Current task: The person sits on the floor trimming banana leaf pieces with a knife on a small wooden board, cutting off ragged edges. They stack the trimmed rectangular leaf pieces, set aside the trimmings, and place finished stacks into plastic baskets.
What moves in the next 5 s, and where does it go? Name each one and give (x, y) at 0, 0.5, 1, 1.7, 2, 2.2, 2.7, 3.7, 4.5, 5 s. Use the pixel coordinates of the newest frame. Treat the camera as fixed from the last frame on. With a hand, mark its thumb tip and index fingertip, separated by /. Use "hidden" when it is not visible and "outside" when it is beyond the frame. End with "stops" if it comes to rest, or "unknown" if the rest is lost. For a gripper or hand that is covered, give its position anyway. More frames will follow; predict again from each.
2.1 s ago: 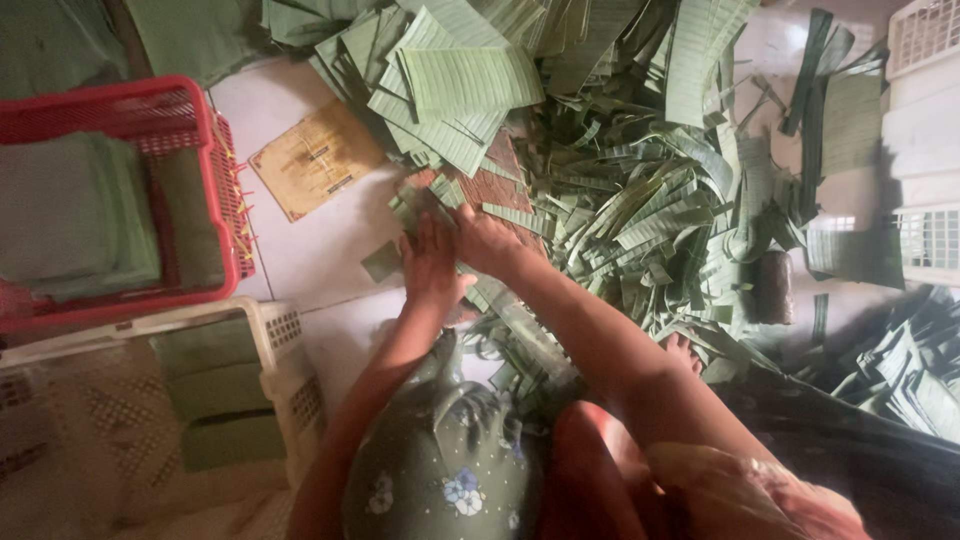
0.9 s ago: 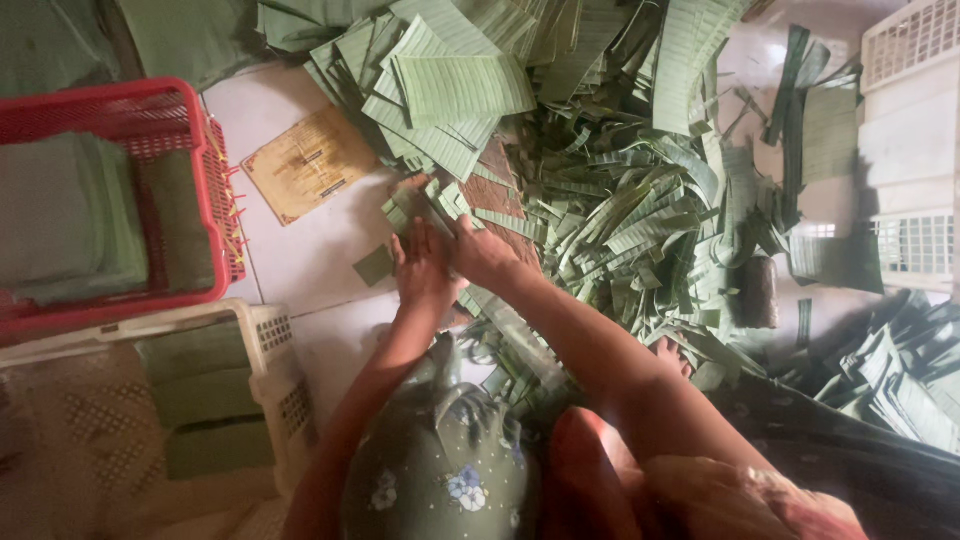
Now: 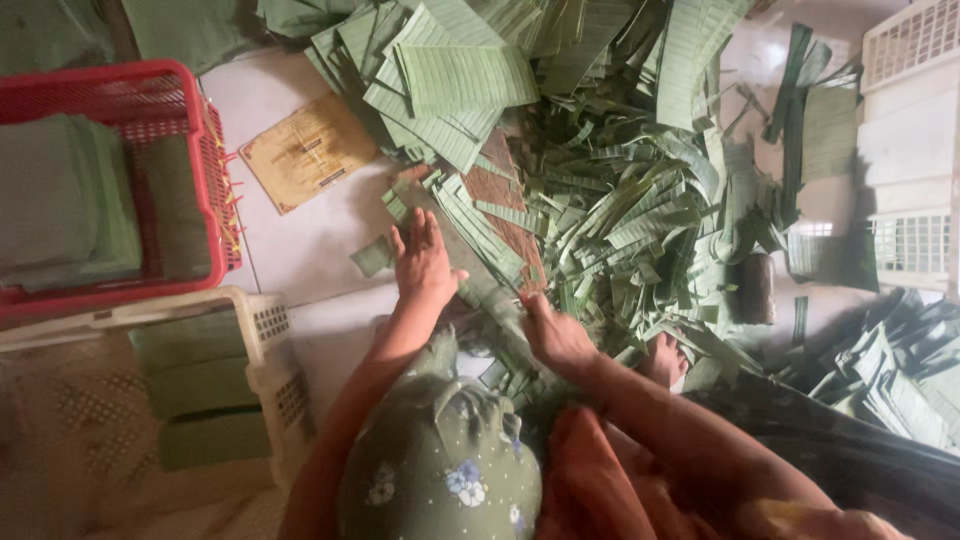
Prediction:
red-handled knife: (525, 297) (533, 310) (540, 323) (525, 249) (477, 226) (580, 223) (574, 261) stops
metal ruler: (480, 282) (490, 293) (481, 279) (478, 279) (478, 284) (478, 280) (534, 233) (539, 245) stops
narrow stack of banana leaf pieces: (454, 260) (449, 255) (453, 254) (449, 251) (448, 252) (446, 249) (441, 247) (411, 248) outside outside
bunch of banana leaf trimmings: (480, 228) (480, 228) (480, 228) (503, 200) (511, 200) (568, 203) (582, 205) hidden hidden hidden
left hand: (466, 273)/(426, 213) (464, 276)/(435, 218) (466, 273)/(425, 211) (465, 276)/(425, 214) (464, 274)/(424, 213) (466, 275)/(424, 211) (463, 279)/(422, 213) (446, 275)/(388, 236) unknown
right hand: (523, 321)/(528, 299) (444, 233)/(432, 203) (540, 342)/(544, 328) (513, 270)/(522, 255) (490, 252)/(499, 235) (566, 236)/(581, 218) (518, 270)/(533, 241) (425, 273)/(430, 241) outside outside

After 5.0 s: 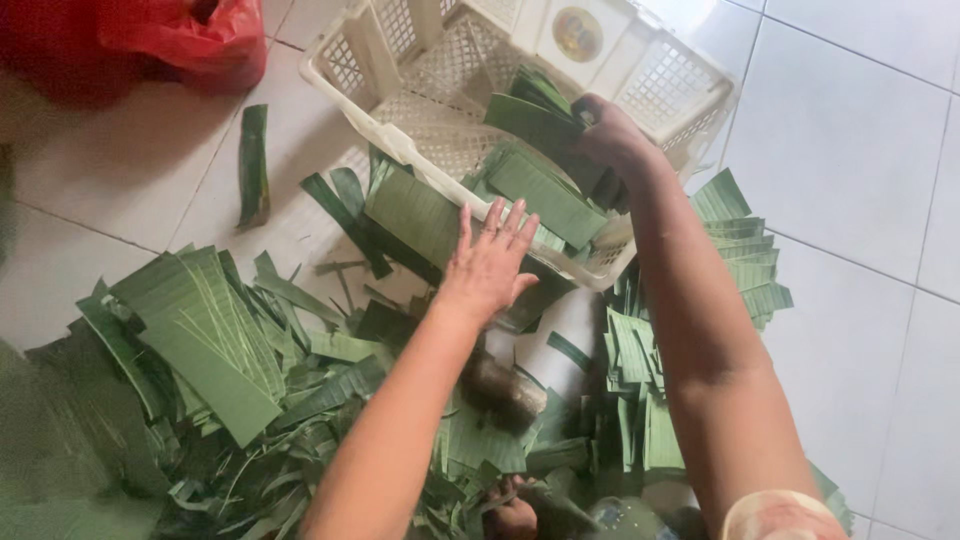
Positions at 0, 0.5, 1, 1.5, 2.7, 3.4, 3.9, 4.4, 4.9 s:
narrow stack of banana leaf pieces: (555, 138) (540, 190) (519, 204) hidden hidden hidden hidden hidden hidden
white plastic basket: (518, 120) (474, 170) (506, 155) (492, 168) stops
left hand: (530, 280)/(532, 219) (548, 319)/(531, 302) (536, 349)/(527, 294) outside outside outside outside outside outside
right hand: (565, 148)/(570, 104) (550, 199)/(539, 162) (524, 223)/(521, 174) unknown

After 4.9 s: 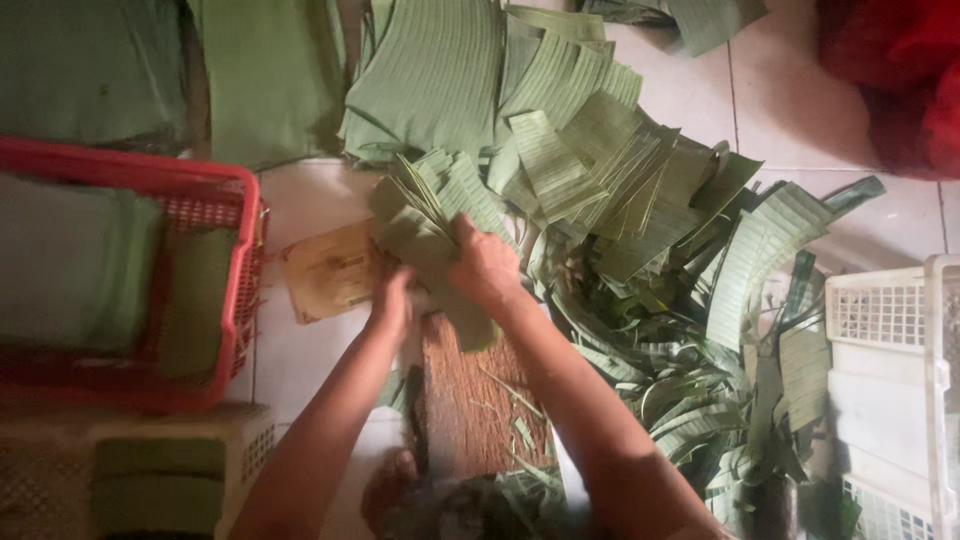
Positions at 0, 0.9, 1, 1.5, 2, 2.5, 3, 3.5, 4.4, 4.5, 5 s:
wide stack of banana leaf pieces: (435, 258) (459, 379) (462, 391) (457, 401) (478, 410) (466, 401) (459, 401) (458, 403) (458, 401) (457, 409) (472, 383)
single banana leaf piece: hidden (464, 240) (464, 240) (464, 240) (464, 240) (464, 240) (465, 237) (465, 238) (336, 337) stops
left hand: (413, 251)/(383, 228) (449, 412)/(409, 344) (451, 411)/(409, 342) (454, 420)/(431, 356) (435, 399)/(424, 386) (420, 408)/(420, 391) (425, 412)/(421, 396) (425, 414)/(425, 399) (427, 410)/(419, 382) (429, 412)/(423, 386) (436, 391)/(432, 374)
right hand: (438, 260)/(459, 225) (494, 402)/(499, 378) (493, 416)/(505, 378) (484, 423)/(492, 384) (541, 412)/(534, 366) (551, 418)/(551, 403) (492, 293)/(505, 274) (487, 269)/(503, 252) (372, 360)/(375, 336) (428, 357)/(436, 328) (526, 416)/(549, 353)

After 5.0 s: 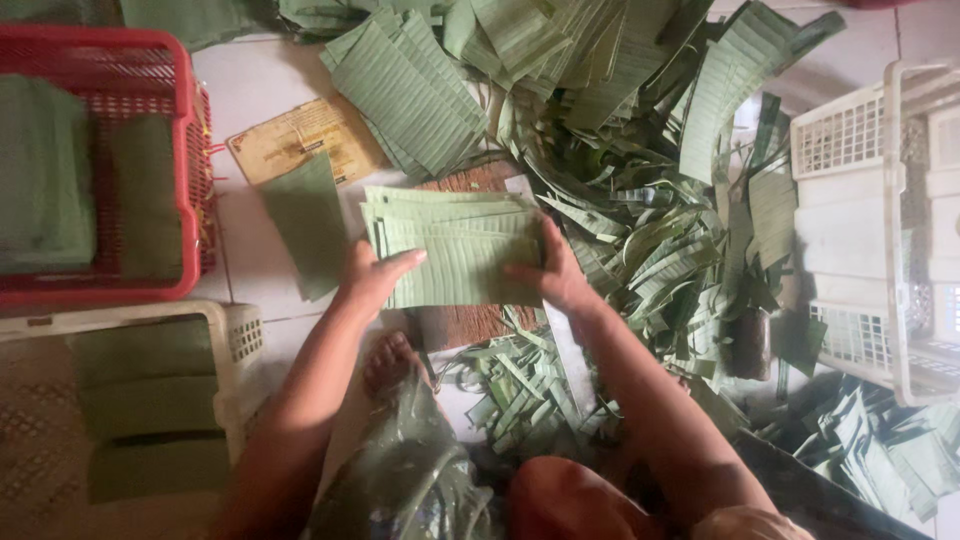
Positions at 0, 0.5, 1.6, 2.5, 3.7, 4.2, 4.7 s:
metal ruler: (559, 318) (559, 318) (559, 318) (547, 281) (483, 307) stops
wide stack of banana leaf pieces: (454, 249) (464, 250) (469, 252) (466, 266) stops
left hand: (419, 261)/(413, 248) (418, 267)/(407, 252) (418, 245)/(401, 207) (462, 290)/(441, 242) (469, 325)/(447, 239) stops
right hand: (512, 270)/(528, 212) (509, 284)/(511, 263) (508, 299)/(514, 284) (556, 348)/(575, 317) (506, 348)/(506, 356) (506, 347)/(507, 357) (553, 326)/(565, 319)

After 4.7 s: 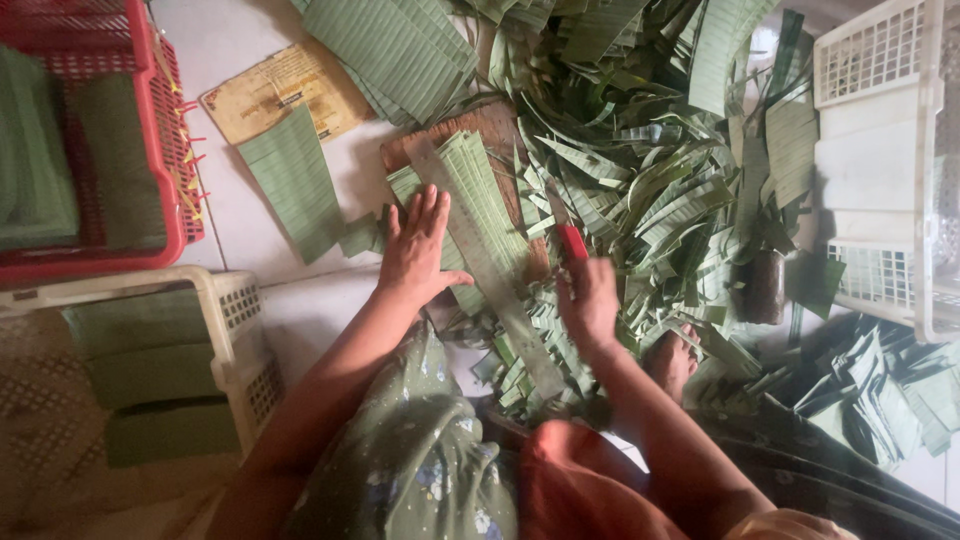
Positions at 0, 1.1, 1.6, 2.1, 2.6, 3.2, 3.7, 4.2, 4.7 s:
red-handled knife: (574, 247) (541, 306) (541, 306) (524, 255) (468, 199) (483, 226) (539, 326) (472, 197) (487, 228)
right hand: (555, 278)/(568, 270) (522, 320)/(535, 315) (523, 320)/(535, 313) (521, 273)/(527, 265) (467, 217)/(479, 210) (482, 241)/(485, 221) (538, 343)/(544, 328) (475, 221)/(483, 212) (485, 247)/(483, 227)

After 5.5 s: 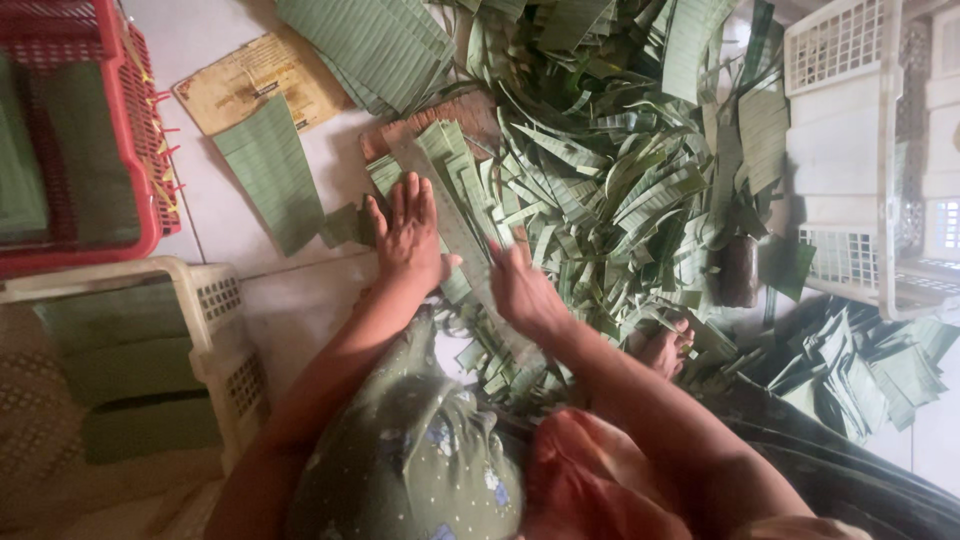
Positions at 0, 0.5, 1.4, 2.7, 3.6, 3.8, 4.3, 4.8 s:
red-handled knife: (494, 252) (443, 178) (446, 176) (520, 288) (518, 302) (547, 330) (590, 278) (590, 278)
metal ruler: (468, 255) (470, 263) (474, 273) (468, 255) (465, 257) (469, 253) (471, 250) (539, 194)
left hand: (457, 259)/(420, 179) (455, 261)/(422, 184) (456, 260)/(421, 181) (458, 258)/(419, 179) (455, 259)/(417, 181) (460, 258)/(420, 177) (405, 199)/(371, 149) (404, 202)/(381, 161)
right hand: (496, 273)/(499, 250) (439, 198)/(440, 181) (439, 195)/(444, 187) (519, 308)/(524, 290) (514, 312)/(523, 298) (553, 348)/(549, 317) (473, 271)/(484, 226) (528, 232)/(546, 200)

